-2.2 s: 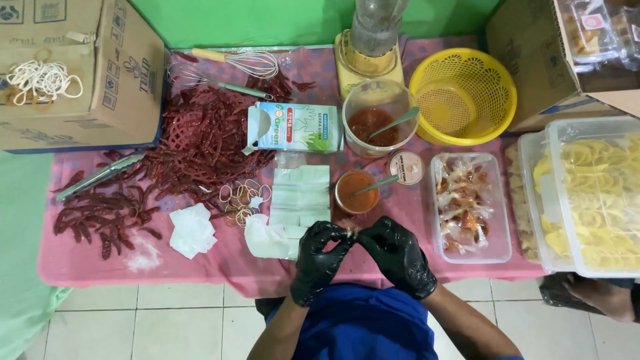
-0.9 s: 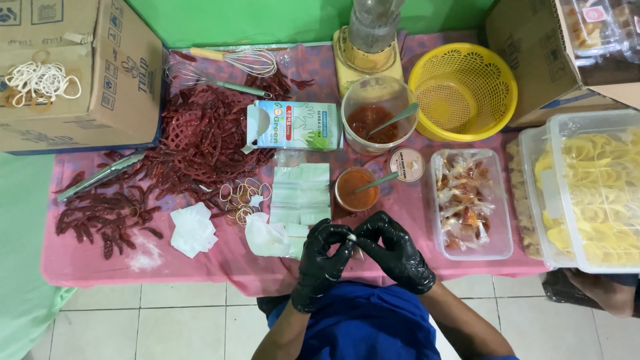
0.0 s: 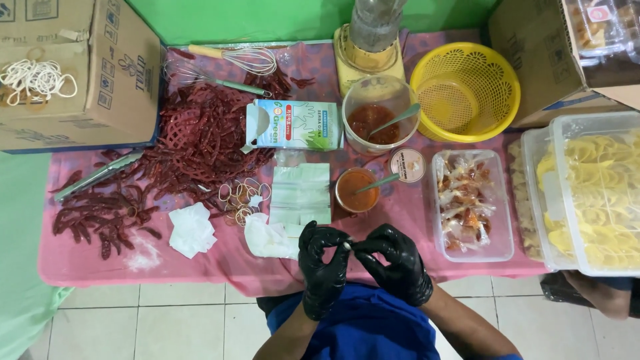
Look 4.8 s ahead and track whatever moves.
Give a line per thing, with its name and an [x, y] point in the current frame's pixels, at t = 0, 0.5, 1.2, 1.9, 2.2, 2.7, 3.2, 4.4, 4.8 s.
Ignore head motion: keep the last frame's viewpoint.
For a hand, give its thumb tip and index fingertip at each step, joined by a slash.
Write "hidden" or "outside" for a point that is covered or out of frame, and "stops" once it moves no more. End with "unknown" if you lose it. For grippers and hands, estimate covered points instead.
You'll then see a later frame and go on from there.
small clear plastic sauce bag: [348, 246] [353, 247] [369, 246] [444, 205] [478, 186] stops
small clear plastic sauce bag: hidden hidden hidden hidden hidden [332, 230] [348, 235] [356, 243] [352, 242]
left hand: [344, 238]/[346, 240] [346, 245]/[345, 237] [365, 253]/[363, 248] [327, 223]/[324, 213] [305, 204]/[296, 197] [319, 230]/[319, 229] [339, 239]/[337, 230] [349, 246]/[346, 243] [343, 242]/[341, 238]
right hand: [357, 250]/[361, 247] [356, 238]/[355, 238] [375, 239]/[373, 244] [495, 221]/[490, 222] [489, 201]/[492, 196] [361, 252]/[365, 224] [372, 232]/[358, 228] [367, 240]/[359, 237] [366, 235]/[358, 242]

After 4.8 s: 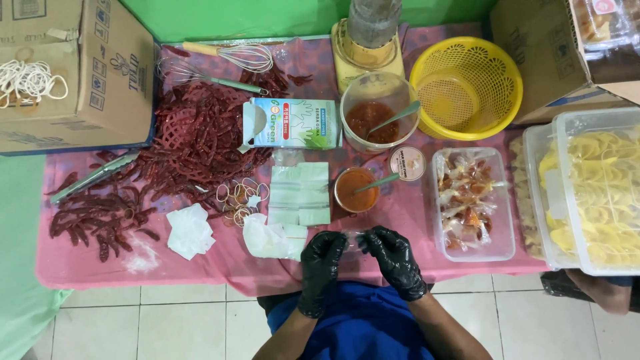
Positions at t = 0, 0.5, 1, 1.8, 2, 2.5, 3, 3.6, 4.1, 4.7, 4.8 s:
left hand: [344, 242]/[342, 238] [346, 246]/[328, 241] [350, 250]/[341, 243] [356, 246]/[345, 242] [351, 246]/[340, 240] [348, 246]/[350, 247] [358, 247]/[345, 236] [349, 242]/[340, 238] [346, 241]/[336, 237] [356, 239]/[349, 229] [357, 237]/[352, 235]
right hand: [367, 235]/[358, 242] [364, 238]/[364, 237] [354, 243]/[356, 240] [367, 241]/[366, 235] [368, 239]/[366, 237] [367, 243]/[359, 242] [366, 258]/[369, 237] [361, 247]/[366, 235] [364, 241]/[367, 230] [370, 247]/[365, 244] [375, 247]/[366, 242]

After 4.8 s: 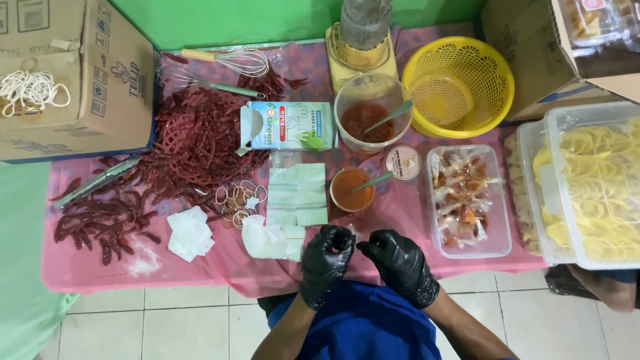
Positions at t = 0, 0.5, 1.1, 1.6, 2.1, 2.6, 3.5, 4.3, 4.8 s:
small clear plastic sauce bag: [353, 235] [351, 237] [343, 246] [343, 247] [340, 250] [331, 245] [311, 233] [324, 217] [328, 207]
long green spoon: [370, 182] [370, 182] [370, 182] [370, 182] [370, 182] [360, 202] [375, 192] [389, 188] [399, 189]
left hand: [352, 237]/[347, 235] [357, 242]/[342, 223] [351, 242]/[342, 234] [362, 249]/[350, 224] [366, 252]/[349, 239] [351, 242]/[341, 223] [329, 221]/[326, 208] [336, 202]/[320, 192] [332, 193]/[327, 187]
right hand: [371, 246]/[361, 242] [367, 244]/[362, 243] [354, 258]/[361, 243] [350, 265]/[348, 257] [385, 210]/[392, 192] [371, 208]/[361, 198] [398, 191]/[387, 189] [424, 182]/[415, 181] [441, 180]/[432, 178]

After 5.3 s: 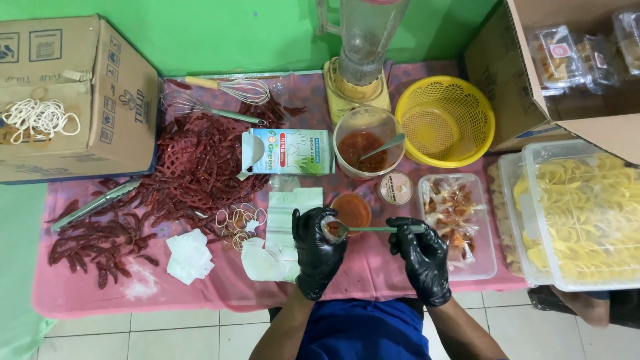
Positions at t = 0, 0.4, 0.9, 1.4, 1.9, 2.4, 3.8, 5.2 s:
small clear plastic sauce bag: [332, 230] [329, 231] [320, 235] [323, 238] [325, 234] [329, 235] [340, 249] [353, 251]
long green spoon: [374, 229] [354, 247] [376, 220] [372, 216] [383, 214] [370, 233] [368, 213] [368, 213]
left hand: [343, 223]/[334, 214] [337, 228]/[328, 210] [330, 227]/[321, 217] [335, 229]/[328, 222] [338, 225]/[329, 218] [338, 228]/[328, 217] [352, 244]/[342, 232] [347, 258]/[339, 246]
right hand: [401, 224]/[391, 219] [380, 263]/[366, 260] [402, 219]/[392, 215] [396, 206]/[386, 208] [416, 205]/[408, 209] [399, 226]/[388, 227] [362, 247]/[367, 232] [342, 272]/[345, 232]

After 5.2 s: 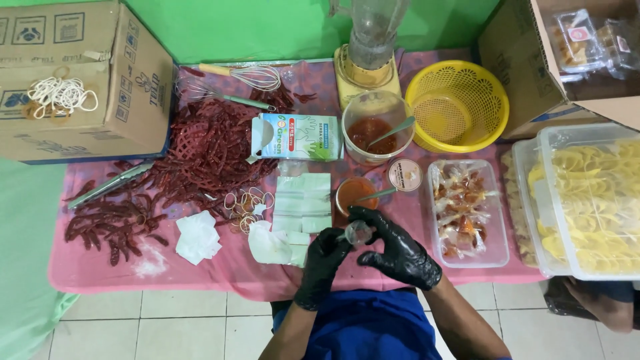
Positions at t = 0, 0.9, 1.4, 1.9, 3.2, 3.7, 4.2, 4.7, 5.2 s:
small clear plastic sauce bag: [358, 233] [354, 237] [352, 241] [356, 236] [361, 238] [356, 235] [362, 236] [358, 251] [361, 251]
left hand: [352, 242]/[344, 230] [366, 257]/[349, 226] [360, 256]/[358, 245] [364, 260]/[356, 244] [362, 243]/[359, 229] [358, 246]/[361, 233] [357, 247]/[362, 246] [355, 262]/[359, 256] [358, 259]/[357, 249]
right hand: [345, 249]/[350, 210] [361, 241]/[356, 231] [363, 241]/[363, 231] [365, 241]/[357, 238] [360, 238]/[354, 232] [364, 224]/[360, 227] [367, 228]/[364, 228] [382, 242]/[362, 249] [371, 250]/[362, 247]

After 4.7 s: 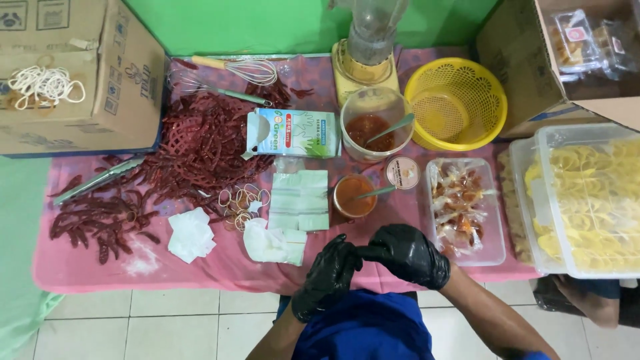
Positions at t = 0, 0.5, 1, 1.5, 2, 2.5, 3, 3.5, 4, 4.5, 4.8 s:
small clear plastic sauce bag: [356, 251] [359, 251] [354, 255] [360, 249] [358, 254] [354, 234] [351, 239] stops
left hand: [352, 262]/[357, 256] [356, 260]/[355, 249] [350, 252]/[353, 246] [348, 254]/[360, 249] [356, 257]/[346, 261] [350, 240]/[344, 240] [342, 246]/[340, 238] [352, 243]/[347, 239] [345, 245]/[343, 234] [357, 251]/[352, 244] [356, 249]/[352, 249]
right hand: [381, 242]/[360, 250] [369, 250]/[360, 247] [370, 260]/[358, 260] [381, 245]/[366, 242] [378, 244]/[371, 240] [354, 243]/[355, 248] [356, 250]/[358, 249] [359, 251]/[357, 250] [365, 248]/[359, 241] [363, 240]/[364, 243] [377, 245]/[368, 241]

